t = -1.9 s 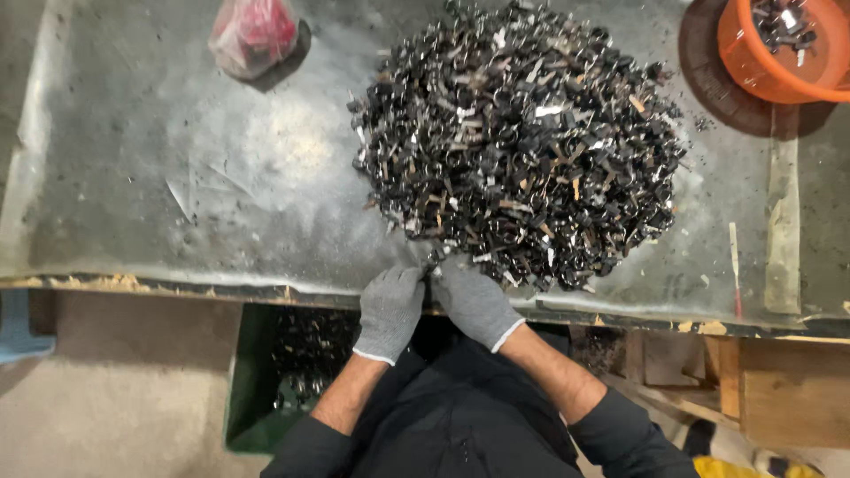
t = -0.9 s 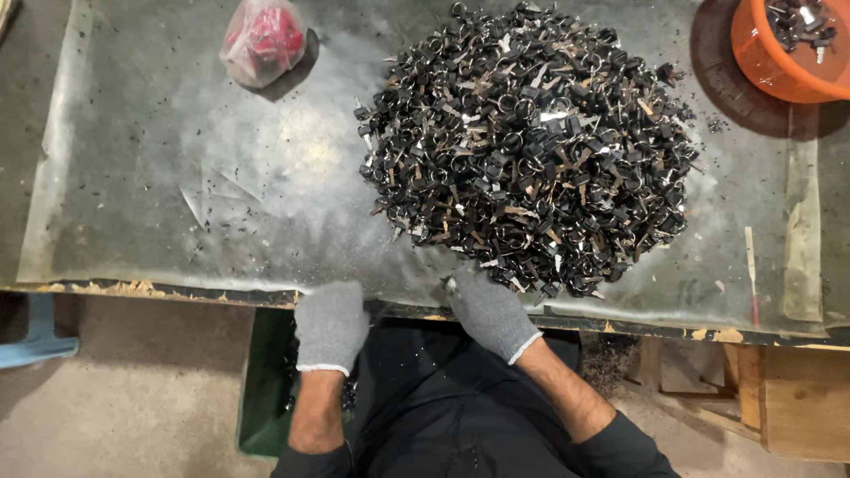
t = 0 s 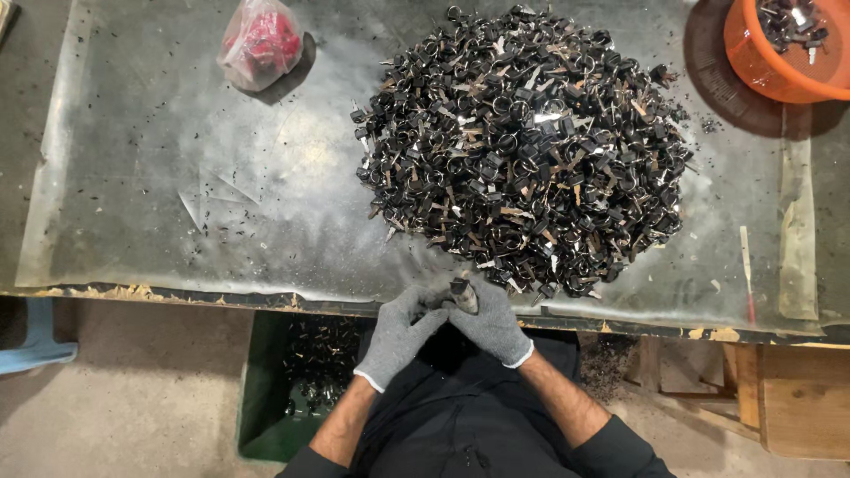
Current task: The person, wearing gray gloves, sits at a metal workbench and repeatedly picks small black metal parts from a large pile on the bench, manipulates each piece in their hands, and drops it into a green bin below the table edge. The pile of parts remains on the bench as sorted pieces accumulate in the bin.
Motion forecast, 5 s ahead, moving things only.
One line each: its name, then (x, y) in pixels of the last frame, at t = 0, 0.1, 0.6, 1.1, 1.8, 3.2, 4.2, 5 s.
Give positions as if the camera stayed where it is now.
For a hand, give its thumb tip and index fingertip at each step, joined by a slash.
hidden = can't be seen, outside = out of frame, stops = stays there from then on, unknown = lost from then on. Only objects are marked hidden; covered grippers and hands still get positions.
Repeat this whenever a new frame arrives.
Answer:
small metal trimming tool: (465, 295) (467, 293) (448, 287) (444, 284) hidden hidden hidden (437, 274)
left hand: (439, 313)/(437, 303) (436, 313)/(437, 301) (427, 284)/(415, 264) (426, 287)/(422, 280) (427, 286)/(426, 280) (424, 294)/(418, 292) (439, 274)/(451, 260) (420, 284)/(421, 273)
right hand: (446, 310)/(448, 293) (447, 303)/(452, 287) (442, 297)/(456, 279) (441, 299)/(458, 284) (455, 285)/(462, 271) (444, 295)/(455, 288) (443, 311)/(454, 304) (450, 288)/(451, 276)

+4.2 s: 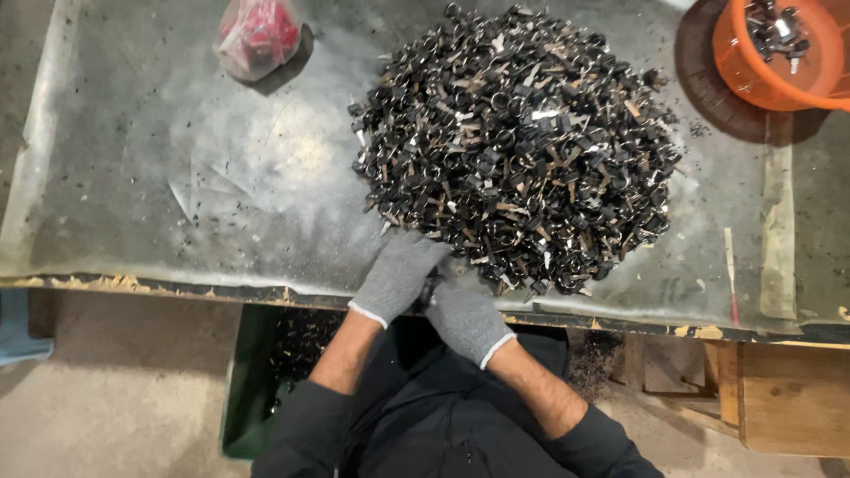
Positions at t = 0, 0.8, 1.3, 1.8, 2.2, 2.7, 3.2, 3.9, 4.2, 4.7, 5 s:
small metal trimming tool: hidden (430, 271) (433, 273) (440, 272) (446, 271) (431, 275) (423, 280) (428, 283) (433, 276) (435, 282) (438, 293)
left hand: (433, 270)/(445, 257) (413, 280)/(414, 270) (415, 279)/(417, 266) (414, 277)/(415, 268) (414, 285)/(417, 268) (415, 283)/(417, 271) (410, 287)/(421, 263) (415, 293)/(414, 288) (419, 286)/(417, 284) (426, 244)/(427, 228) (424, 250)/(426, 225)
right hand: (435, 308)/(446, 301) (443, 285)/(444, 273) (435, 283)/(444, 284) (446, 282)/(446, 273) (439, 282)/(450, 274) (442, 276)/(446, 253) (432, 294)/(435, 247) (433, 293)/(442, 276) (438, 289)/(448, 276) (436, 294)/(446, 260) (443, 308)/(443, 269)

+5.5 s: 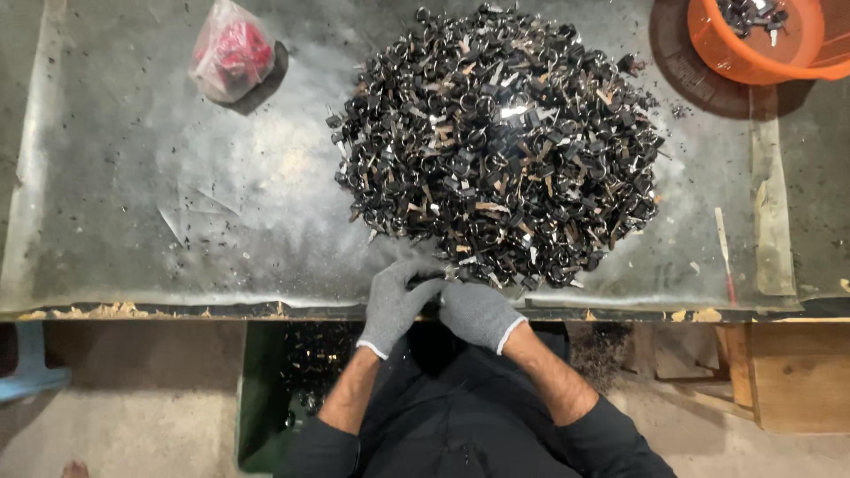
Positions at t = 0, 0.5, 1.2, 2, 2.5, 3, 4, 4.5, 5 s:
black-headed keys on ring: hidden (413, 261) (423, 265) (425, 266) (424, 275) (422, 275) hidden hidden hidden
left hand: (438, 285)/(437, 272) (408, 283)/(407, 275) (412, 288)/(412, 276) (408, 289)/(419, 264) (414, 284)/(407, 279) (414, 289)/(408, 291) (412, 287)/(397, 269) (407, 282)/(406, 270) (413, 280)/(412, 270)
right hand: (443, 313)/(447, 305) (425, 292)/(430, 267) (433, 285)/(448, 279) (429, 287)/(438, 281) (435, 296)/(448, 274) (436, 284)/(449, 278) (437, 300)/(443, 286) (423, 291)/(427, 268) (440, 275)/(441, 269)

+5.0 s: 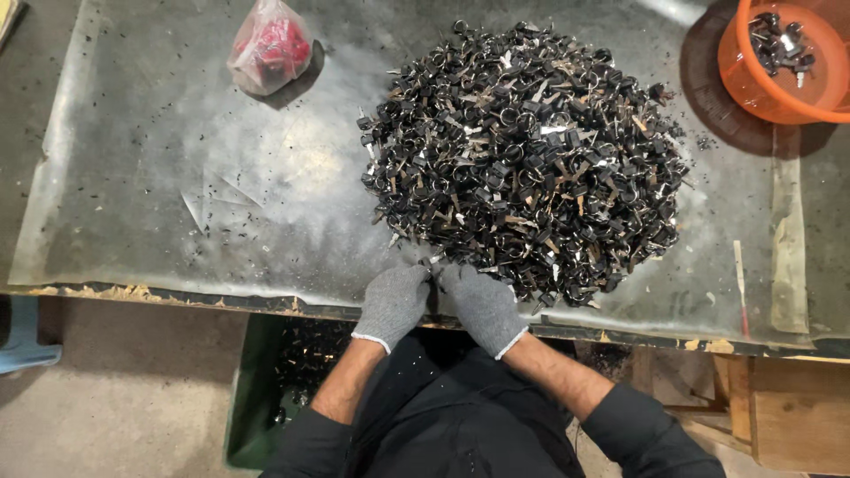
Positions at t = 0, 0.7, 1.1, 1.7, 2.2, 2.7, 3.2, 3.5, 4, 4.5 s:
right hand: (453, 284)/(455, 279) (462, 293)/(464, 287) (456, 295)/(456, 284) (439, 306)/(445, 304) (450, 285)/(454, 273) (443, 298)/(453, 291) (446, 288)/(451, 260) (445, 296)/(449, 257) (450, 289)/(451, 265) (439, 288)/(444, 278)

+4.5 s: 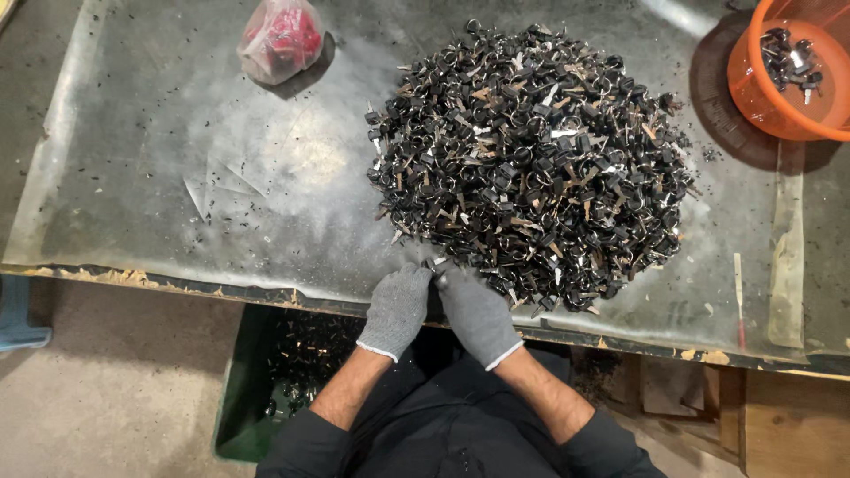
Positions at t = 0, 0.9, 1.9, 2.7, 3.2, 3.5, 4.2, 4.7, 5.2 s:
small metal trimming tool: (442, 280) (440, 278) (442, 302) (444, 286) (457, 303) (451, 312) (464, 311) (484, 310) (472, 301)
black-headed keys on ring: (436, 266) (435, 272) (432, 283) (440, 274) hidden hidden hidden hidden hidden
black-headed keys on ring: hidden hidden hidden hidden hidden hidden (428, 277) (441, 280) (445, 286)
left hand: (419, 287)/(424, 279) (421, 286)/(423, 276) (423, 293)/(418, 287) (425, 288)/(419, 286) (453, 270)/(444, 259) (444, 278)/(432, 268) (436, 295)/(416, 273) (442, 294)/(429, 268) (435, 288)/(433, 262)
right hand: (439, 287)/(443, 277) (443, 290)/(449, 274) (446, 309)/(455, 284) (448, 298)/(459, 292) (449, 316)/(460, 283) (443, 322)/(459, 280) (458, 325)/(465, 286) (471, 316)/(484, 291) (456, 307)/(466, 284)

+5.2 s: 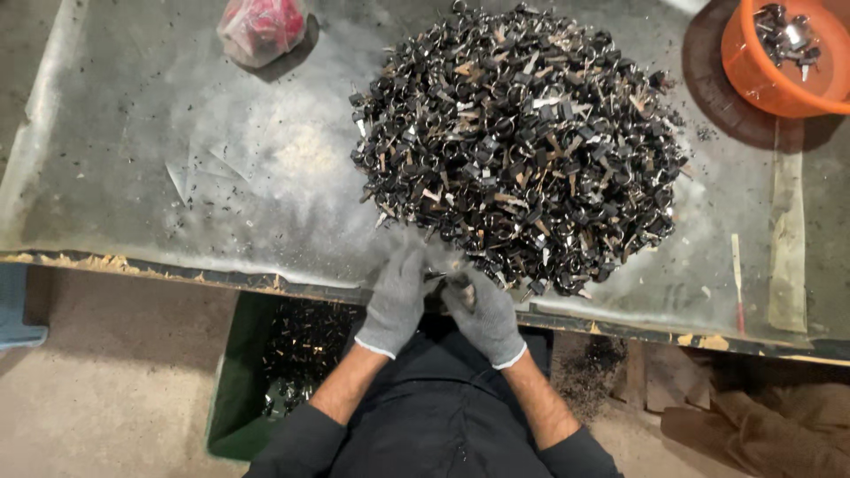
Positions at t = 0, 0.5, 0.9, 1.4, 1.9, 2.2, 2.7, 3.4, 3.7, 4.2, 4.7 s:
small metal trimming tool: (462, 288) (458, 312) (484, 289) (445, 297) (443, 296) (438, 285) (442, 269) (440, 270) (435, 270) (429, 277) (434, 270)
black-headed keys on ring: (434, 274) (431, 311) (438, 301) (431, 288) (424, 274) (420, 266) (433, 261) (431, 261) (425, 255) stops
left hand: (424, 276)/(422, 248) (432, 318)/(434, 297) (434, 304)/(437, 290) (418, 287)/(432, 261) (425, 282)/(410, 248) (419, 274)/(408, 259) (421, 270)/(422, 262) (419, 274)/(422, 265) (418, 274)/(421, 264) (410, 278)/(420, 257) (415, 280)/(415, 261)
right hand: (446, 295)/(456, 272) (442, 322)/(445, 304) (457, 305)/(466, 308) (432, 311)/(449, 276) (439, 311)/(446, 274) (436, 295)/(447, 280) (439, 282)/(458, 262) (443, 288)/(456, 283) (438, 289)/(450, 273) (445, 291)/(449, 261) (439, 287)/(449, 249)

